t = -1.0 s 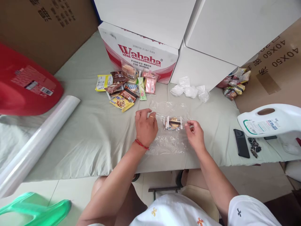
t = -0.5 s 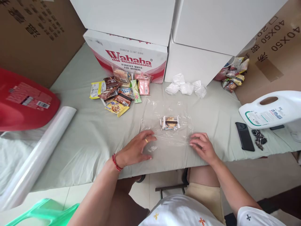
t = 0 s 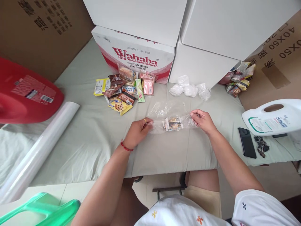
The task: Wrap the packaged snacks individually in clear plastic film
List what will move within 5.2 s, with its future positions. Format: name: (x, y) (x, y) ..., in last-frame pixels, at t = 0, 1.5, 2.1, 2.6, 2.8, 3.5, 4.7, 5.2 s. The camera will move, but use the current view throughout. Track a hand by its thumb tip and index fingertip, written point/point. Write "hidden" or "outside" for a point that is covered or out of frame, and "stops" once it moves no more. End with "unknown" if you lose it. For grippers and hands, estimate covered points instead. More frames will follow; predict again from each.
white and brown snack packet: (173, 124) (173, 125) (174, 124) (171, 126) (169, 126) (161, 126) (160, 125) (167, 126)
clear plastic film sheet: (170, 119) (172, 122) (175, 121) (174, 122) (174, 122) (158, 121) (155, 122) (167, 123)
left hand: (152, 123)/(153, 126) (175, 124)/(172, 113) (171, 126)/(177, 122) (170, 128)/(174, 124) (166, 125)/(171, 124) (158, 125)/(152, 109) (150, 115)/(145, 112) (161, 121)/(164, 120)
right hand: (190, 114)/(190, 116) (167, 107)/(167, 109) (168, 105)/(170, 107) (171, 106)/(172, 108) (170, 105)/(172, 107) (165, 130)/(164, 132) (168, 133)/(155, 125) (162, 136)/(157, 127)

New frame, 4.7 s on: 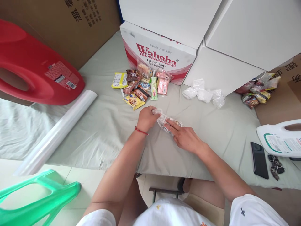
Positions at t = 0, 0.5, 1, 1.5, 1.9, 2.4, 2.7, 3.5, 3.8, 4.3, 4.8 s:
white and brown snack packet: (169, 126) (177, 128) (178, 132) (176, 132) (176, 131) (175, 129) (174, 128) (171, 129) (169, 130) (176, 127) (181, 126)
clear plastic film sheet: (166, 122) (177, 125) (179, 136) (178, 136) (177, 136) (174, 127) (174, 126) (171, 128) (169, 128) (176, 125) (181, 124)
left hand: (161, 114)/(157, 110) (172, 122)/(175, 122) (174, 129)/(179, 129) (173, 133)/(181, 133) (171, 133)/(179, 134) (176, 132)/(174, 130) (169, 126)/(165, 122) (165, 120)/(165, 121) (165, 122)/(165, 119) (170, 117)/(175, 122) (183, 132)/(179, 131)
right hand: (177, 135)/(164, 125) (171, 138)/(166, 127) (195, 128)/(192, 126) (191, 141)/(188, 133) (182, 140)/(178, 140) (176, 126)/(177, 130) (175, 125)/(178, 122) (176, 123)/(176, 125) (179, 132)/(171, 125) (182, 129)/(176, 122) (185, 129)/(184, 126)

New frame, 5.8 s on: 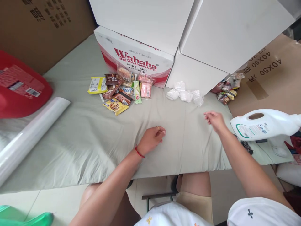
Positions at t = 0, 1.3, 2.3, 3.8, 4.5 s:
clear plastic film sheet: (186, 96) (169, 122) (184, 125) (174, 126) (164, 128)
small folded plastic film piece: hidden hidden (164, 123) (164, 111) (164, 111)
left hand: (165, 132)/(166, 134) (166, 121)/(164, 117) (161, 121)/(155, 121) (166, 126)/(167, 127) (163, 120)/(159, 122)
right hand: (205, 112)/(206, 115) (176, 125)/(175, 125) (196, 132)/(197, 130) (171, 133)/(171, 129) (174, 137)/(176, 133)

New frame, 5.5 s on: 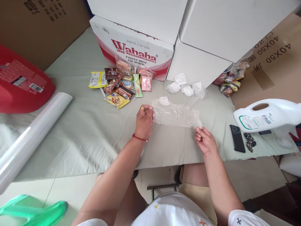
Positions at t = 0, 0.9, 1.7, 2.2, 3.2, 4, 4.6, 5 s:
clear plastic film sheet: (177, 116) (166, 115) (168, 120) (166, 125) (168, 135) (170, 122) stops
left hand: (154, 106)/(150, 110) (145, 116)/(143, 106) (169, 126)/(167, 127) (148, 115)/(148, 124) (149, 124)/(150, 128) (153, 126)/(152, 127) (149, 123)/(151, 114) (145, 122)/(148, 114)
right hand: (196, 129)/(199, 129) (184, 109)/(187, 110) (178, 125)/(180, 116) (183, 116)/(184, 122) (166, 116)/(164, 111) (153, 124)/(149, 103) (156, 122)/(155, 102) (176, 109)/(180, 105)

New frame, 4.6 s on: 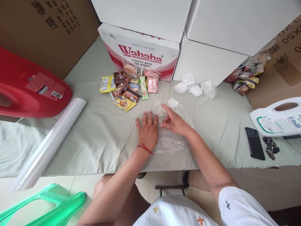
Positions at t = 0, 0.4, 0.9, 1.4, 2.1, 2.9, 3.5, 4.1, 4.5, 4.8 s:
clear plastic film sheet: (173, 131) (174, 129) (176, 126) (180, 129) (168, 141) stops
orange-black and yellow snack packets: (131, 96) (131, 96) (131, 96) (131, 96) (131, 96) (131, 96) (131, 96) (132, 97) (121, 101) (129, 105)
left hand: (155, 125)/(158, 116) (152, 125)/(154, 116) (155, 122)/(152, 114) (161, 125)/(167, 123) (162, 120)/(161, 113) (165, 121)/(160, 111) (162, 123)/(159, 112) (162, 124)/(160, 114) (162, 127)/(160, 114) (161, 124)/(160, 114)
right hand: (162, 125)/(161, 104) (183, 110)/(188, 106) (192, 108)/(193, 102) (153, 150)/(151, 138) (153, 166)/(150, 149) (196, 134)/(203, 126) (185, 124)/(184, 124) (127, 94)/(136, 92) (116, 106)/(126, 97) (131, 112)/(132, 100)

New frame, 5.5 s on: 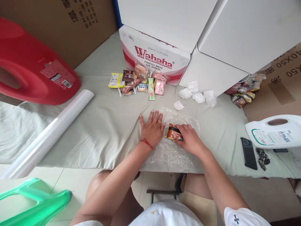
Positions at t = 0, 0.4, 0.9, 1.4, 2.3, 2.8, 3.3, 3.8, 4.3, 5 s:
clear plastic film sheet: (175, 143) (175, 143) (175, 140) (175, 141) (170, 148) (172, 148) (176, 148) (175, 149) (175, 148) (181, 138)
right hand: (175, 140)/(173, 126) (177, 136)/(178, 122) (180, 119)/(180, 117) (187, 128)/(180, 129) (183, 143)/(177, 147) (196, 144)/(190, 142) (181, 171)/(178, 163) (180, 166)/(176, 167) (177, 162)/(174, 164) (185, 127)/(183, 128)

